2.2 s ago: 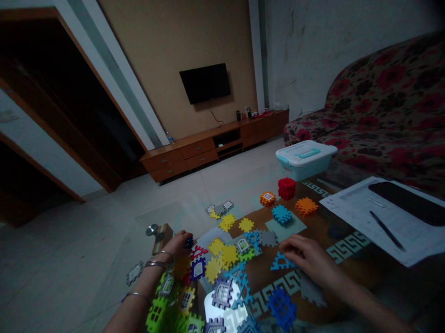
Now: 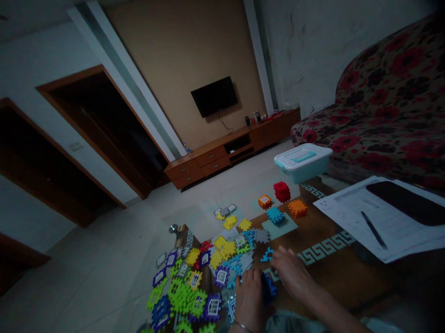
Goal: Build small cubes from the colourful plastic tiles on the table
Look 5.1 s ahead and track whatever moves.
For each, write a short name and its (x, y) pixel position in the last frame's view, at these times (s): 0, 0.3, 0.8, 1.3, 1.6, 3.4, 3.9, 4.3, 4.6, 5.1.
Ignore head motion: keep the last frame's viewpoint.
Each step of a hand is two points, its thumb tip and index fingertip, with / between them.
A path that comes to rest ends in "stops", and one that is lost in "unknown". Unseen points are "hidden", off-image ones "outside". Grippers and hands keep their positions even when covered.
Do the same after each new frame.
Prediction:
dark blue tile stack: (268, 287) (269, 285) (295, 250) (309, 236) (318, 228) stops
blue window tile stack: hidden hidden hidden hidden (238, 303) (294, 236) (294, 242) stops
blue window tile: (161, 312) (161, 312) (161, 312) (161, 312) (161, 312) (161, 312) (173, 296) (179, 287) (181, 284) (183, 288)
left hand: (269, 316)/(260, 273) (265, 305)/(264, 273) (296, 263)/(288, 242) (322, 223)/(314, 218) (293, 285)/(285, 247) unknown
right hand: (276, 268)/(272, 276) (270, 277)/(267, 285) (312, 217)/(306, 216) (329, 216)/(323, 214) (309, 231)/(300, 231) (295, 229)/(287, 225) (263, 278)/(254, 262) (239, 284)/(229, 270) (226, 313)/(211, 307) (231, 291)/(220, 290)

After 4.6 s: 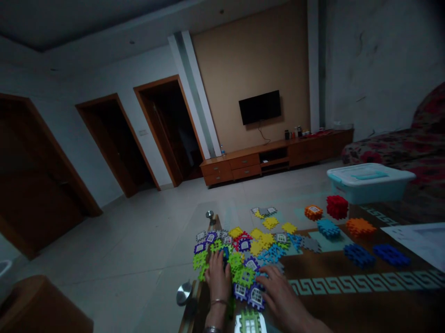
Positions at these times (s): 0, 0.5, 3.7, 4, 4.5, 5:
grey square tile: (311, 244) (311, 244) (311, 244) (303, 242) (303, 269) (304, 282)
grey tile bunch: hidden hidden hidden (280, 276) (295, 298) (294, 296)
right hand: (270, 295)/(255, 284) (278, 276)/(266, 270) (280, 286)/(278, 282) (304, 248)/(294, 230) (311, 282)/(290, 248) (313, 311)/(284, 270)

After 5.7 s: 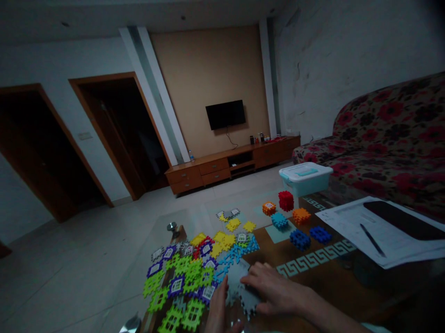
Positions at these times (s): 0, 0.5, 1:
left hand: (231, 332)/(226, 281) (227, 222)/(228, 213) (231, 213)/(228, 210)

